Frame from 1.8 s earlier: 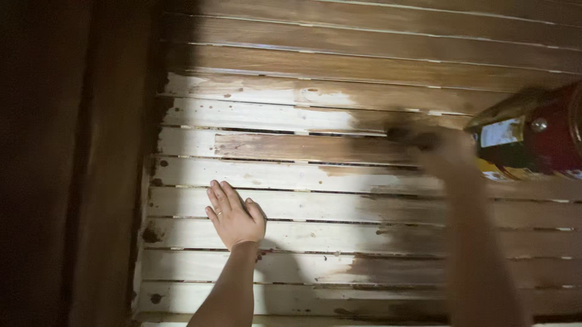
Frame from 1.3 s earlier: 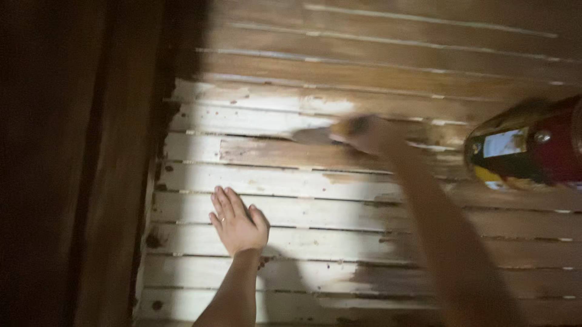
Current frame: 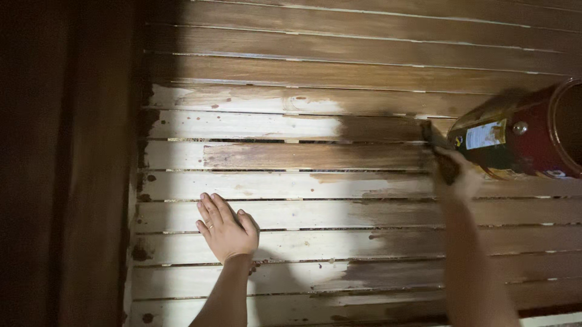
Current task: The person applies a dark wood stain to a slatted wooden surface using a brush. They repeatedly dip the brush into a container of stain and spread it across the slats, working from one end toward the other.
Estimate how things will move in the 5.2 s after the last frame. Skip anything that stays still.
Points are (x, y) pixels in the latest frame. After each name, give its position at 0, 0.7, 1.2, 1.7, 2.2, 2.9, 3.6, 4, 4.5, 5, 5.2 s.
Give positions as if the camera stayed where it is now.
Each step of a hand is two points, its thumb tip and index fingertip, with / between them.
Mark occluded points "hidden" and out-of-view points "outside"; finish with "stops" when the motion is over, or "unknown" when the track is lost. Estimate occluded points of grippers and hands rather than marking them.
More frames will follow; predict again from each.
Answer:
paintbrush with yellow and black handle: (439, 153) (443, 140) (414, 156) (437, 162) (411, 153) (435, 169) (458, 194) (431, 191) (431, 129) (438, 112) (395, 116)
left hand: (239, 212)/(211, 195) (242, 212)/(217, 190) (324, 207)/(314, 179) (317, 208)/(308, 178) (314, 208)/(305, 179) (313, 207)/(304, 178) (313, 207)/(304, 177) (314, 207)/(305, 177) (316, 210)/(307, 180) stops
right hand: (430, 163)/(434, 152) (435, 151)/(444, 147) (420, 147)/(425, 150) (430, 158)/(436, 155) (408, 157)/(414, 151) (393, 176)/(395, 182) (438, 191)/(428, 181) (419, 188)/(418, 194) (412, 131)/(421, 136) (430, 111)/(438, 115) (381, 116)/(389, 120)

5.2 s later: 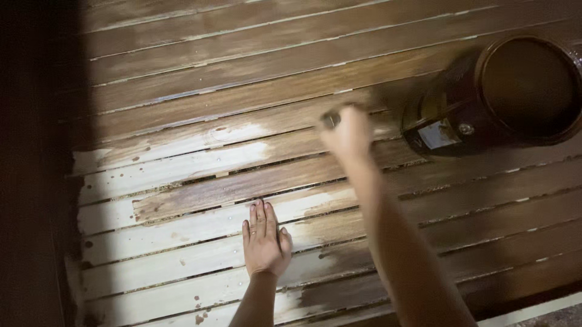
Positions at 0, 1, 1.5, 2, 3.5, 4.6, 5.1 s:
paintbrush with yellow and black handle: (331, 120) (383, 124) (393, 141) (354, 158) (361, 188) (298, 246) (305, 276)
left hand: (281, 231)/(265, 203) (282, 230)/(267, 202) (282, 230)/(266, 202) (278, 229)/(262, 201) (226, 279)/(199, 263) (232, 278)/(207, 258) (235, 276)/(211, 257)
right hand: (316, 123)/(327, 125) (363, 129)/(379, 122) (377, 141)/(378, 140) (344, 161)/(355, 150) (361, 200)/(362, 195) (308, 246)/(309, 238) (312, 279)/(313, 270)

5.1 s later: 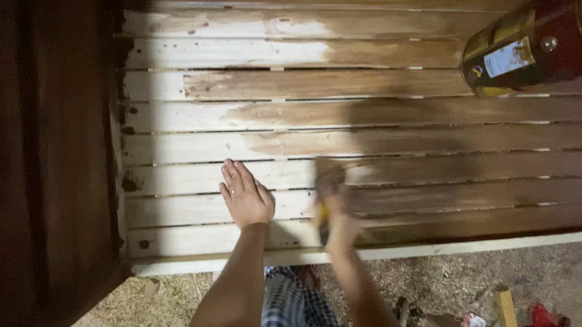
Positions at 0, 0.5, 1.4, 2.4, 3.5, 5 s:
paintbrush with yellow and black handle: (326, 195) (321, 216) (388, 228) (541, 9) outside (232, 211)
left hand: (258, 185)/(237, 163) (276, 208)/(272, 182) (227, 233)/(202, 211) (480, 103)/(449, 79) (375, 177)/(342, 161) (192, 248)/(181, 240)
right hand: (333, 198)/(334, 191) (328, 222)/(328, 215) (391, 241)/(376, 226) (533, 9)/(537, 16) outside (211, 207)/(227, 201)

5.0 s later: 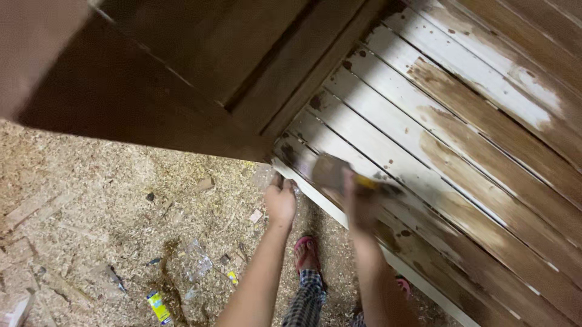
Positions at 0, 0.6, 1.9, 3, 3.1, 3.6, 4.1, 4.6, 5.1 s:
paintbrush with yellow and black handle: (350, 180) (324, 168) (319, 143) (442, 221) (449, 224) (349, 147) (377, 162) (362, 170) (363, 173)
left hand: (288, 181)/(279, 168) (283, 181)/(284, 175) (290, 181)/(272, 170) (305, 181)/(288, 177) (306, 180)/(288, 177) (304, 180)/(288, 177) (306, 184)/(288, 179) stops
right hand: (342, 164)/(348, 170) (316, 158)/(317, 169) (320, 143)/(323, 141) (428, 220)/(434, 210) (435, 222)/(441, 208) (339, 148)/(341, 143) (379, 167)/(374, 152) (360, 170)/(361, 160) (363, 177)/(365, 165)

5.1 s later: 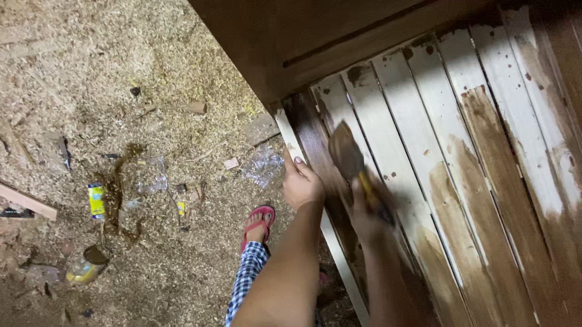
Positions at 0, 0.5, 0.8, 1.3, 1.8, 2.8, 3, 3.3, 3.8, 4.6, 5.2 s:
paintbrush with yellow and black handle: (358, 173) (328, 143) (333, 136) (327, 127) (326, 130) (338, 154) (304, 130) (331, 166) (366, 263) (334, 181) outside
left hand: (298, 159)/(283, 146) (298, 158)/(284, 147) (300, 160)/(284, 148) (298, 158)/(283, 147) (297, 160)/(283, 148) (289, 161)/(276, 149) (285, 156)/(272, 146) (285, 154)/(274, 143) (289, 157)/(292, 156) (289, 175)/(289, 182) (313, 234)/(296, 223)
right hand: (356, 176)/(365, 166) (328, 142)/(327, 144) (333, 128)/(332, 126) (321, 127)/(322, 127) (336, 135)/(337, 132) (334, 145)/(332, 134) (303, 132)/(301, 124) (325, 162)/(321, 152) (356, 258)/(353, 248) (322, 182)/(326, 183) outside

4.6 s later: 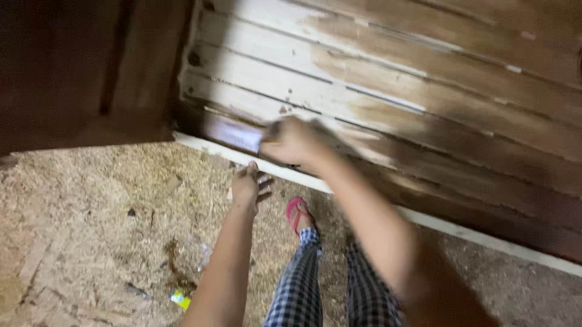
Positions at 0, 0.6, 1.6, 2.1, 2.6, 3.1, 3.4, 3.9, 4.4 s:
paintbrush with yellow and black handle: (273, 136) (493, 227) outside (376, 163) (419, 197) (466, 203) (374, 167) (422, 189) (287, 143)
left hand: (252, 163)/(260, 167) (300, 184)/(290, 188) (272, 188)/(268, 186) (284, 188)/(281, 182) (295, 187)/(288, 183) (300, 187)/(291, 182) (304, 187)/(293, 181) (304, 182)/(288, 175) (244, 182)/(246, 166)
right hand: (264, 146)/(272, 143) (489, 238)/(482, 233) outside (381, 173)/(377, 169) (418, 198)/(416, 190) (460, 200)/(457, 196) (376, 163)/(375, 158) (421, 179)/(417, 171) (281, 138)/(281, 134)

